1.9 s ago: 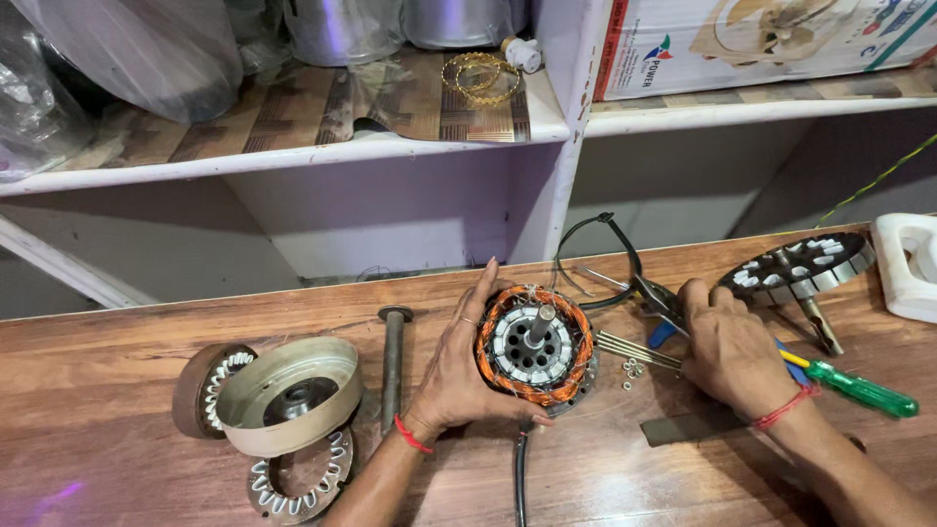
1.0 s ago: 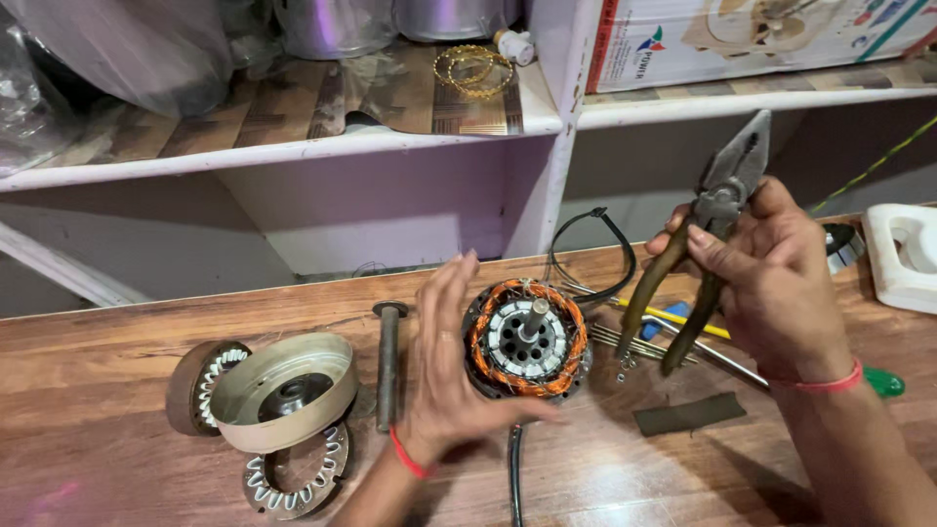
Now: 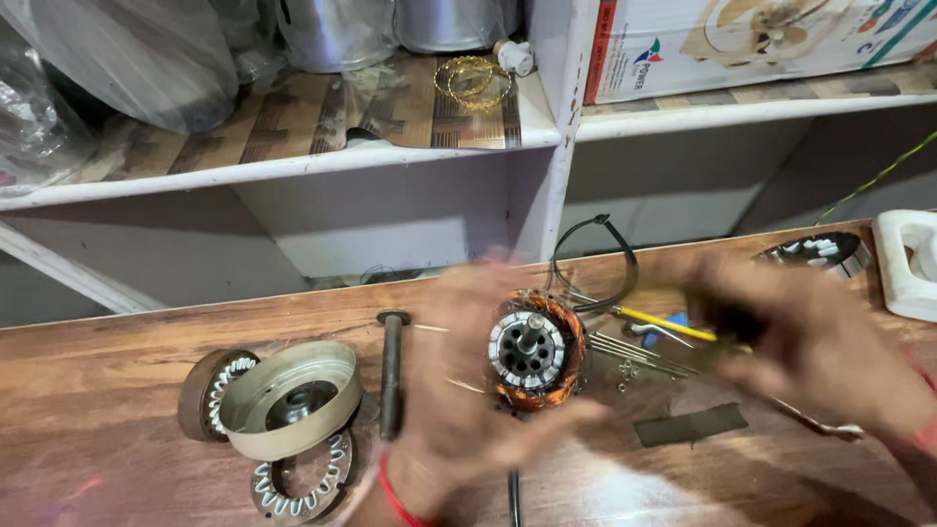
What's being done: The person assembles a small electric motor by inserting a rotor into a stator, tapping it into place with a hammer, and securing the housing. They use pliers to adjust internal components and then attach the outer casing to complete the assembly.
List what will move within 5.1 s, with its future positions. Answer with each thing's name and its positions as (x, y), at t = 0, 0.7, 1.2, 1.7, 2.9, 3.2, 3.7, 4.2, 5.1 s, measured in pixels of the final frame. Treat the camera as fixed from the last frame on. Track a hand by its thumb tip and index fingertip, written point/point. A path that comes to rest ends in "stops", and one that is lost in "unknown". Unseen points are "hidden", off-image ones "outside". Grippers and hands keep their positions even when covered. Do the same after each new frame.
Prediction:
pliers with olive handles: (710, 310) (560, 235) (555, 248) (548, 240) (541, 253) (533, 249) (540, 245) (573, 256) (613, 280)
left hand: (596, 416)/(491, 280) (574, 426)/(446, 300) (573, 423)/(442, 301) (575, 419)/(432, 305) (569, 418)/(431, 306) (575, 422)/(431, 306) (579, 421)/(435, 303) (583, 420)/(443, 300) (574, 407)/(459, 298)
right hand: (696, 355)/(657, 262) (564, 268)/(513, 208) (563, 269)/(507, 221) (561, 259)/(498, 217) (549, 256)/(484, 227) (542, 262)/(480, 229) (554, 255)/(490, 221) (570, 275)/(541, 214) (619, 316)/(604, 241)

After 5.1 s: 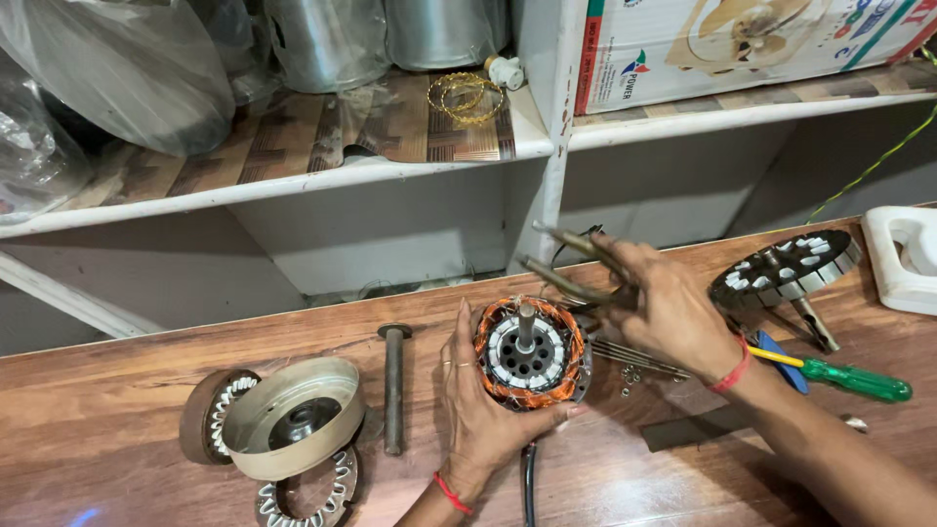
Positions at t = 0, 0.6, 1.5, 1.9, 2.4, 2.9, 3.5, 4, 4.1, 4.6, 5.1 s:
pliers with olive handles: (608, 281) (614, 296) (615, 301) (613, 288) (605, 287) (626, 306) (626, 316) (635, 272) (646, 268) stops
left hand: (574, 409)/(455, 305) (580, 397)/(451, 308) (583, 399)/(451, 307) (587, 405)/(457, 310) (585, 405)/(457, 311) (587, 400)/(455, 313) (590, 399)/(450, 324) (545, 446)/(487, 276) (528, 442)/(517, 269) (543, 411)/(528, 289) (541, 389)/(518, 284)
right hand: (615, 316)/(597, 242) (607, 335)/(620, 266) (612, 334)/(617, 253) (601, 326)/(608, 254) (604, 319)/(594, 245) (614, 348)/(630, 281) (608, 347)/(635, 277) (610, 304)/(629, 248) (630, 296)/(649, 237) (627, 300)/(651, 241) (628, 297)/(656, 245)

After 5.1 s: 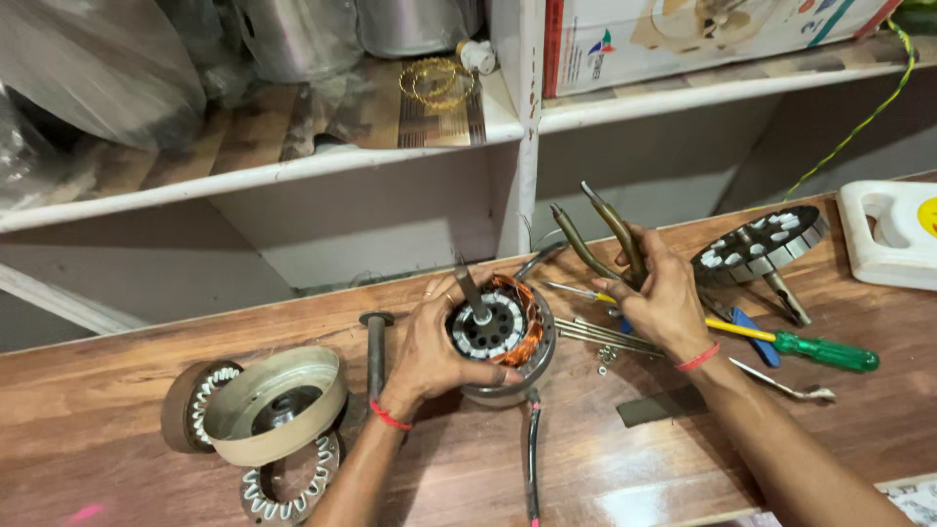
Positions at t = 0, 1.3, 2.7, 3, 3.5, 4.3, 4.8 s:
pliers with olive handles: (621, 256) (607, 333) (591, 331) (591, 325) (594, 333) (585, 328) (588, 325)
left hand: (515, 377)/(490, 276) (538, 349)/(471, 291) (540, 353)/(467, 296) (539, 350)/(473, 299) (538, 347)/(465, 293) (540, 348)/(478, 295) (538, 349)/(474, 296)
right hand: (601, 286)/(626, 235) (572, 329)/(589, 263) (564, 319)/(582, 249) (565, 321)/(576, 251) (565, 326)/(592, 261) (561, 329)/(584, 253) (564, 329)/(588, 253)

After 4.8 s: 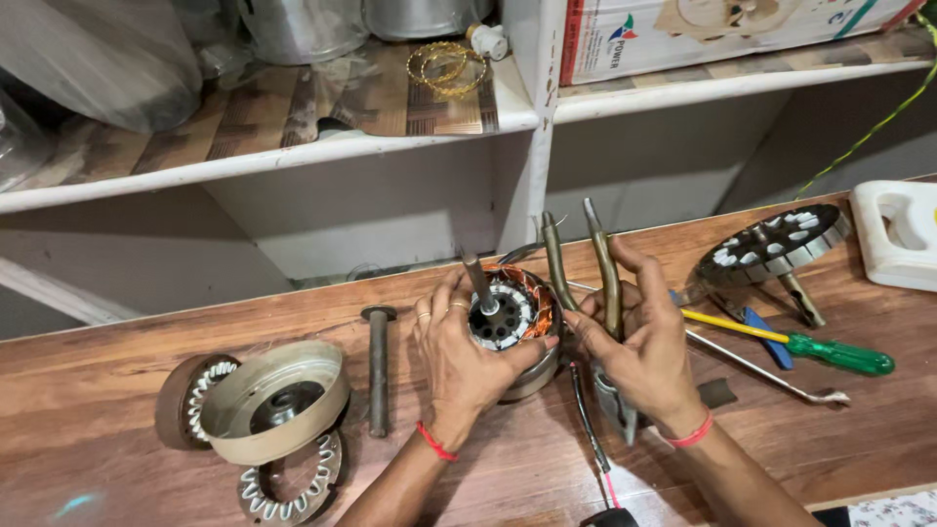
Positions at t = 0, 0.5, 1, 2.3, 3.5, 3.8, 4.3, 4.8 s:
pliers with olive handles: (600, 319) (636, 292) (584, 355) (613, 362) (534, 398) (576, 351) (626, 264) (625, 277)
left hand: (547, 342)/(481, 286) (525, 394)/(490, 283) (504, 394)/(485, 279) (485, 414)/(499, 273) (510, 388)/(485, 268) (494, 418)/(483, 266) (491, 407)/(484, 268) (492, 409)/(481, 265)
right hand: (575, 322)/(603, 244) (631, 317)/(632, 247) (593, 345)/(578, 319) (632, 368)/(629, 345) (572, 426)/(549, 381) (599, 376)/(581, 342) (636, 283)/(646, 253) (623, 291)/(643, 260)

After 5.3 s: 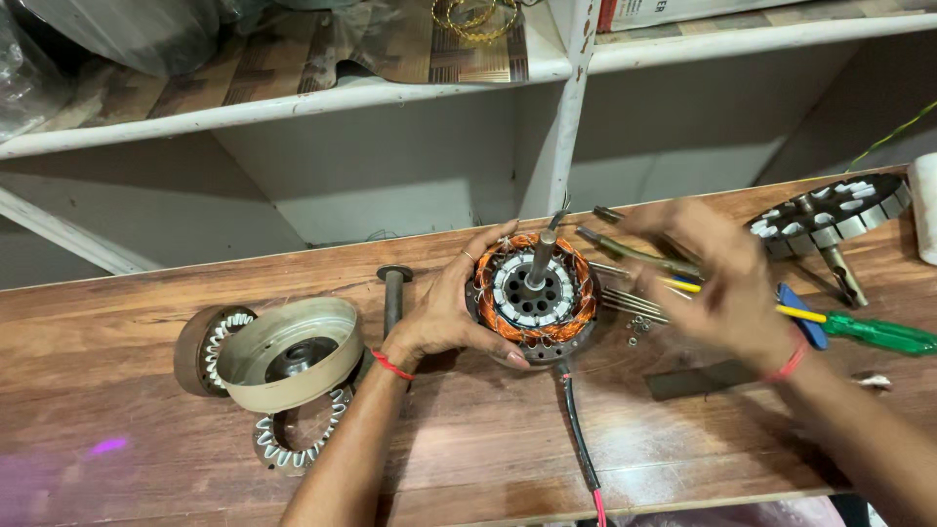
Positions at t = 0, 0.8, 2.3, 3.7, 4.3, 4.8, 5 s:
beige round motor cover: (290, 354) (290, 354) (290, 354) (290, 354) (290, 354) (303, 333) (344, 303)
left hand: (517, 364)/(511, 224) (521, 364)/(516, 224) (521, 363)/(518, 226) (524, 367)/(516, 228) (482, 318)/(418, 222) (363, 371)/(347, 334) (370, 356)/(352, 334)
right hand: (641, 269)/(640, 236) (557, 357)/(556, 319) (559, 354)/(550, 325) (569, 341)/(566, 318) (624, 272)/(620, 232) (614, 270)/(606, 234) (615, 271)/(610, 233)

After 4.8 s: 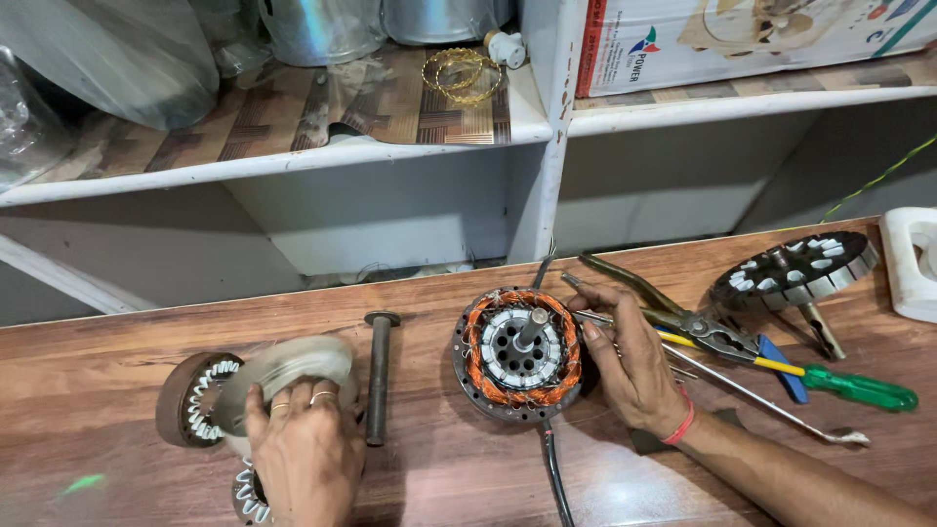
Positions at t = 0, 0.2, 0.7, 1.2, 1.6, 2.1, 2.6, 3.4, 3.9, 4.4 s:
beige round motor cover: (287, 386) (327, 359) (364, 367) (508, 298) (517, 308) (532, 325) (532, 331) (547, 318) (552, 335) (548, 334)
left hand: (347, 421)/(333, 383) (354, 407)/(337, 385) (323, 393)/(315, 374) (429, 254)/(443, 246) (454, 313)/(465, 240) (472, 348)/(476, 238) (480, 378)/(483, 243) (528, 410)/(477, 227) (547, 444)/(488, 231) (531, 446)/(513, 254)
right hand: (592, 323)/(584, 287) (592, 325)/(587, 287) (590, 327)/(597, 273) (539, 369)/(601, 199) (559, 395)/(598, 216) (594, 395)/(601, 238) (609, 391)/(606, 227) (635, 332)/(591, 219) (664, 326)/(592, 222) (660, 301)/(590, 223)

